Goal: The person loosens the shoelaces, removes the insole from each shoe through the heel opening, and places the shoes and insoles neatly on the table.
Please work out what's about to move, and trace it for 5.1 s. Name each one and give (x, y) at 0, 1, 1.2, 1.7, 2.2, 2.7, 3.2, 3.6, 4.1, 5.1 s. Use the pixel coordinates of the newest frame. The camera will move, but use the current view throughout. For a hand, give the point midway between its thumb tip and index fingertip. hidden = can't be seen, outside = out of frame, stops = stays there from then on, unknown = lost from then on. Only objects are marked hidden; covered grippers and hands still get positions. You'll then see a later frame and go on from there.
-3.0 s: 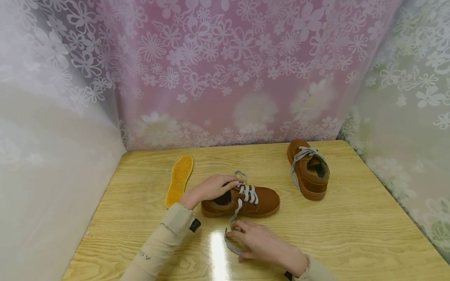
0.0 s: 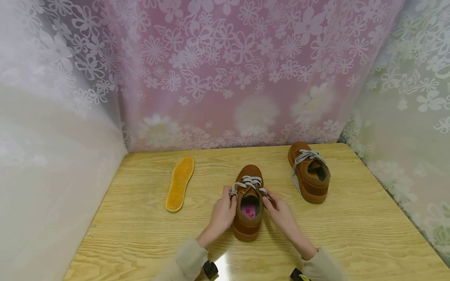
brown shoe with gray laces: (248, 202) (261, 189) (266, 182) (270, 169) stops
brown shoe with gray laces: (309, 173) (309, 173) (309, 173) (309, 173) (309, 173) (309, 173) (309, 173) (308, 175) (305, 185) (303, 202)
left hand: (240, 193) (258, 183) (263, 176) (269, 164) (267, 163) (261, 166) (274, 162) (298, 172) (317, 196) (303, 213)
right hand: (267, 192) (277, 175) (282, 168) (288, 156) (288, 157) (307, 152) (319, 156) (319, 159) (318, 168) (318, 166)

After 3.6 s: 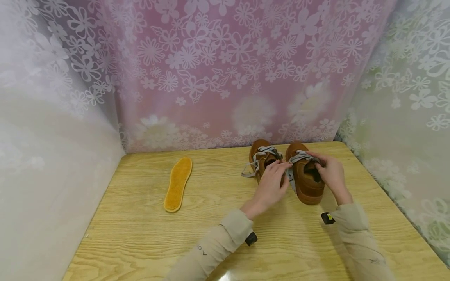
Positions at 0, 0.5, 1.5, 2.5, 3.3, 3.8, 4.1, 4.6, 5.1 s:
brown shoe with gray laces: (305, 173) (302, 183) (300, 200) (297, 209) (273, 213) (258, 212) (252, 211) (240, 207) (232, 204)
left hand: (294, 171) (314, 194) (300, 211) (291, 209) (259, 207) (242, 204) (234, 203) (221, 198) (214, 196)
right hand: (316, 158) (315, 167) (314, 164) (322, 181) (305, 194) (292, 200) (286, 206) (273, 203) (266, 198)

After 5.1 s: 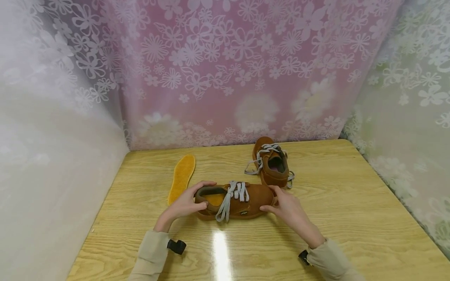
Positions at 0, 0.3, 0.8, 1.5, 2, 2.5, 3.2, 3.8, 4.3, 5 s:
left hand: (218, 193) (217, 192) (219, 190) (227, 185) (230, 192) (235, 198) (225, 182) (211, 177) (224, 199) (228, 189)
right hand: (270, 196) (270, 196) (253, 192) (245, 192) (245, 192) unknown

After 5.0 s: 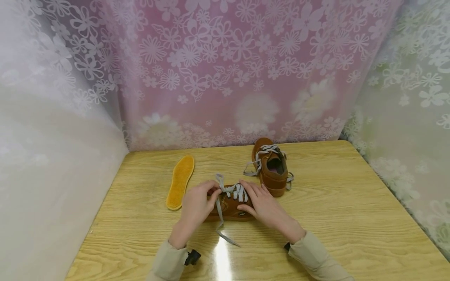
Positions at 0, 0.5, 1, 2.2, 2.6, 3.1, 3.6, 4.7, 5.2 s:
left hand: (226, 190) (213, 180) (216, 189) (224, 166) (229, 174) (235, 189) (234, 180) (239, 180) (233, 173)

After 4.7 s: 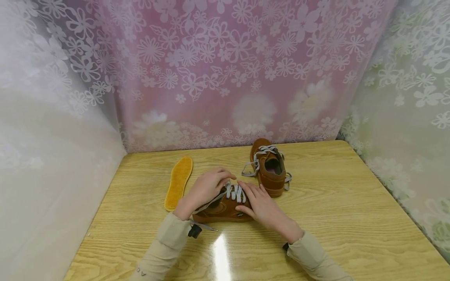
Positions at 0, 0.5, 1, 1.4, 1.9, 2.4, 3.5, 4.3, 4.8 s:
left hand: (237, 180) (231, 174) (239, 182) (237, 168) (235, 170) (236, 184) (238, 167) (235, 187) (232, 189)

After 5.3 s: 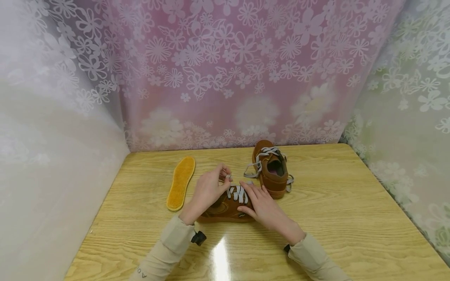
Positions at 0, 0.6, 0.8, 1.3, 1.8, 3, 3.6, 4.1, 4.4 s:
left hand: (234, 176) (241, 174) (236, 178) (237, 178) (230, 162) (231, 178) (238, 176) (235, 196) (226, 179)

